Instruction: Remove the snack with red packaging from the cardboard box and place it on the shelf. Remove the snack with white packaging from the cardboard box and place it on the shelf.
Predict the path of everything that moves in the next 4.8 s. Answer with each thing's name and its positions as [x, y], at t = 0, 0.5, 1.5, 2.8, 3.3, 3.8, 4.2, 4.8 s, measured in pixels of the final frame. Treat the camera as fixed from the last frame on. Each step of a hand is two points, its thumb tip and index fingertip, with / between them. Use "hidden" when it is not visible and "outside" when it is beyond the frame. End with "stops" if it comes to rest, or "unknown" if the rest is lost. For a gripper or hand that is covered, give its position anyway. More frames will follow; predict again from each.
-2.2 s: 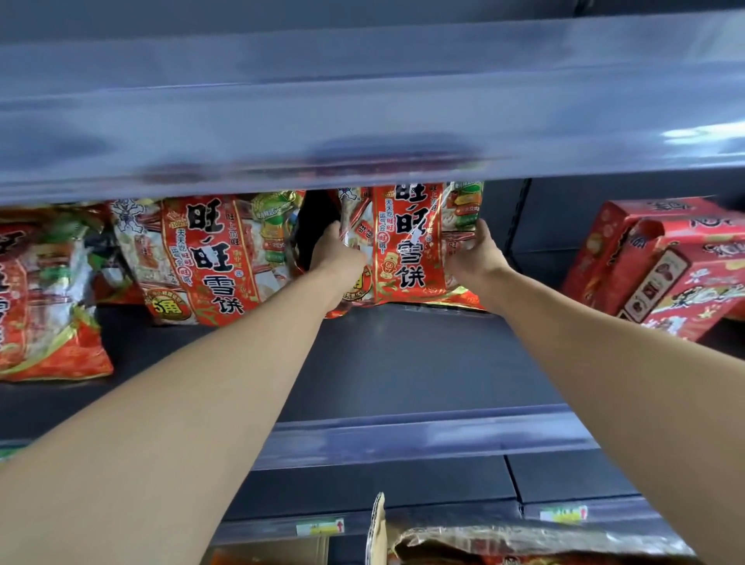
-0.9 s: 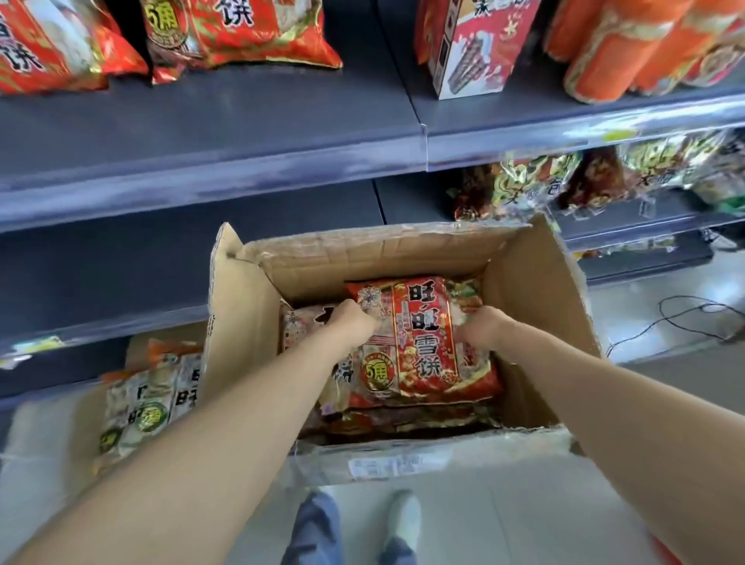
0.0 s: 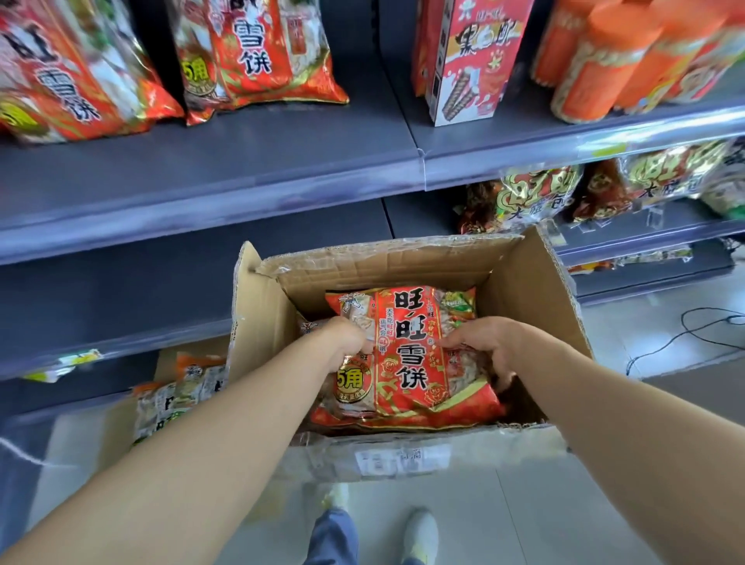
red rice cracker bag: [407, 355] [387, 292] [249, 82] [264, 132] stops
white rice cracker bag: [312, 328] [312, 328] [312, 328] [312, 328] [332, 352] [351, 374] [360, 368] [381, 312]
left hand: [374, 353]/[356, 340] [326, 280]/[297, 271] [172, 91]/[162, 54] [327, 314]/[322, 304] unknown
right hand: [436, 348]/[454, 354] [422, 279]/[451, 276] [272, 74]/[306, 54] [415, 292]/[414, 290] unknown

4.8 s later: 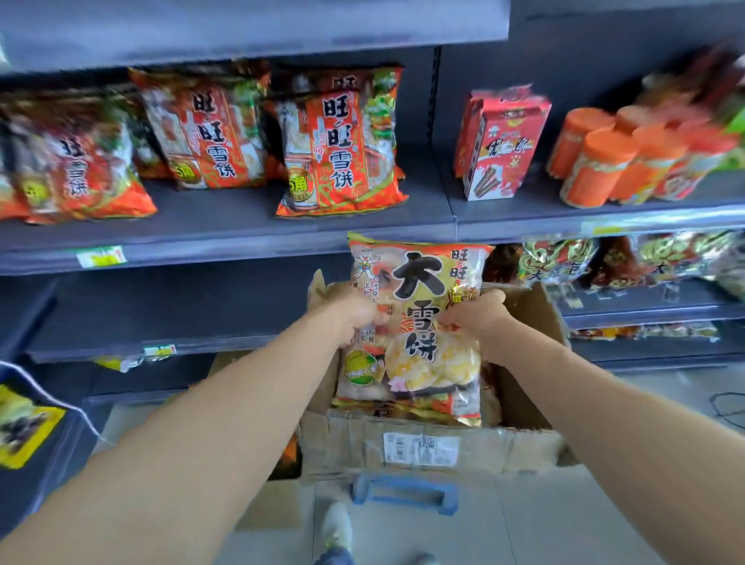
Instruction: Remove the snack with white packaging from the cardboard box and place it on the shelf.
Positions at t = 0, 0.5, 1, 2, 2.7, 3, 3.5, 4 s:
white rice cracker bag: [413, 330] [304, 128] outside outside outside outside outside outside
left hand: [398, 316]/[371, 306] [228, 114]/[210, 98] outside outside outside outside outside outside
right hand: [440, 307]/[468, 294] [305, 79]/[360, 40] outside outside outside outside outside outside

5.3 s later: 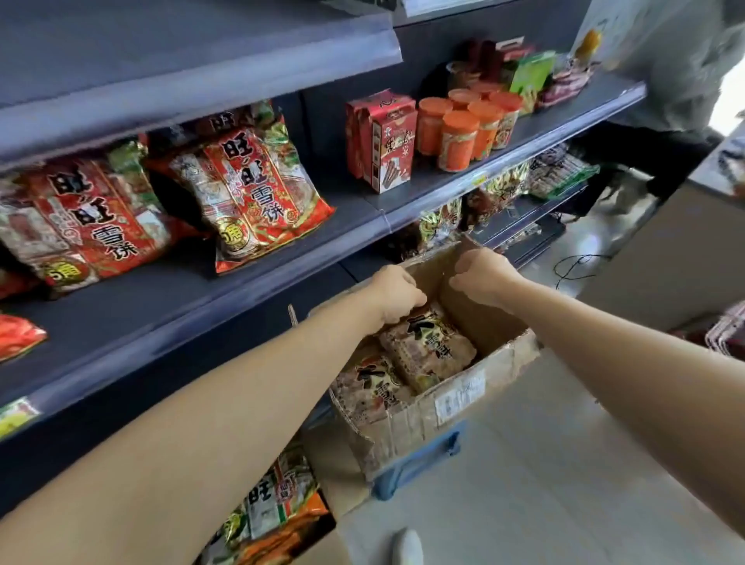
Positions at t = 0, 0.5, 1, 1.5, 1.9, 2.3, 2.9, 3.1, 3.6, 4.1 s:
white rice cracker bag: [427, 347] [427, 347] [436, 350] [437, 362] [436, 326] [420, 252] outside outside outside outside
right hand: [456, 278]/[460, 278] [449, 301]/[452, 305] [440, 324]/[446, 323] [438, 337]/[443, 334] [451, 318]/[452, 317] [432, 230]/[439, 223] outside unknown

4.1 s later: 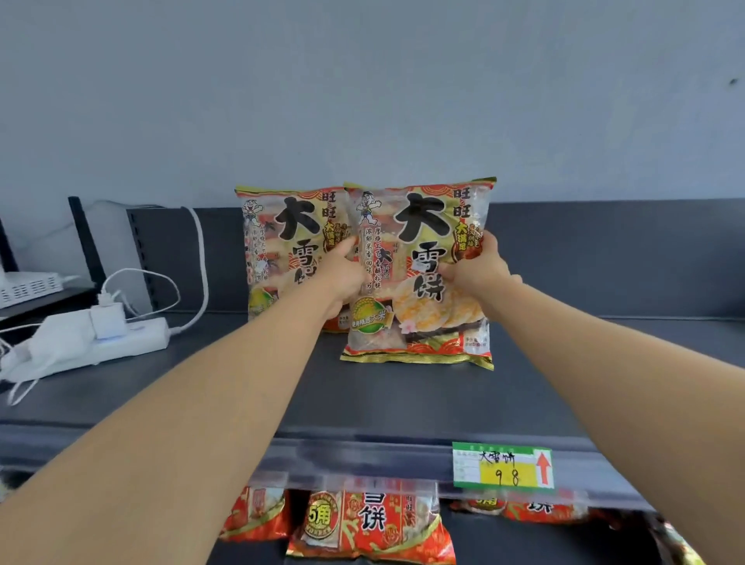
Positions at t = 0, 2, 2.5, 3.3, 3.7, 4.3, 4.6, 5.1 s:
left hand: [365, 285]/[353, 239] outside outside outside outside outside outside outside
right hand: [436, 260]/[479, 232] outside outside outside outside outside outside outside

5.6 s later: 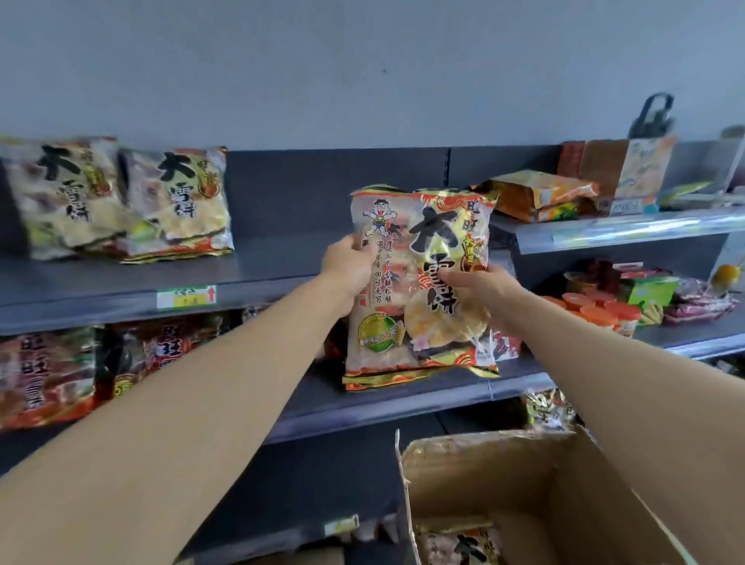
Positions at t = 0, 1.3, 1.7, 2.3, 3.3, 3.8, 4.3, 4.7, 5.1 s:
white rice cracker bag: [421, 287] [292, 191] [288, 195] [287, 193] hidden hidden hidden hidden hidden
white rice cracker bag: [461, 548] [461, 548] [461, 548] [461, 548] [461, 548] [461, 548] outside outside [490, 553]
left hand: [376, 237]/[373, 235] [255, 181]/[236, 159] [248, 185]/[242, 175] [250, 189]/[238, 179] [498, 409]/[492, 398] [465, 514]/[460, 514] [446, 549]/[428, 548] [456, 553]/[438, 558] [470, 525]/[450, 521]
right hand: [430, 271]/[450, 279] [297, 175]/[321, 169] [293, 188]/[313, 179] [308, 196]/[320, 181] [517, 399]/[511, 388] [499, 512]/[509, 520] [483, 559]/outside [480, 556]/outside [496, 528]/[510, 533]

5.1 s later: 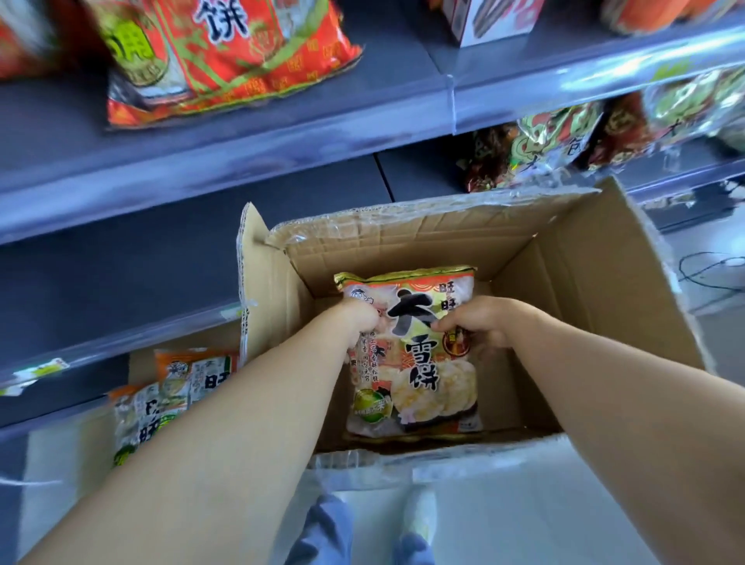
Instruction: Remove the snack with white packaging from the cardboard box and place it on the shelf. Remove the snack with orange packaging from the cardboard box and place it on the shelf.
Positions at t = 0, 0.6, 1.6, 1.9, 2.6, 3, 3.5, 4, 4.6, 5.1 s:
white rice cracker bag: [412, 353] [559, 171] hidden hidden outside outside outside outside outside hidden
left hand: [388, 328]/[365, 317] [513, 26]/[385, 37] unknown
right hand: [426, 329]/[447, 324] [652, 56]/[682, 61] unknown

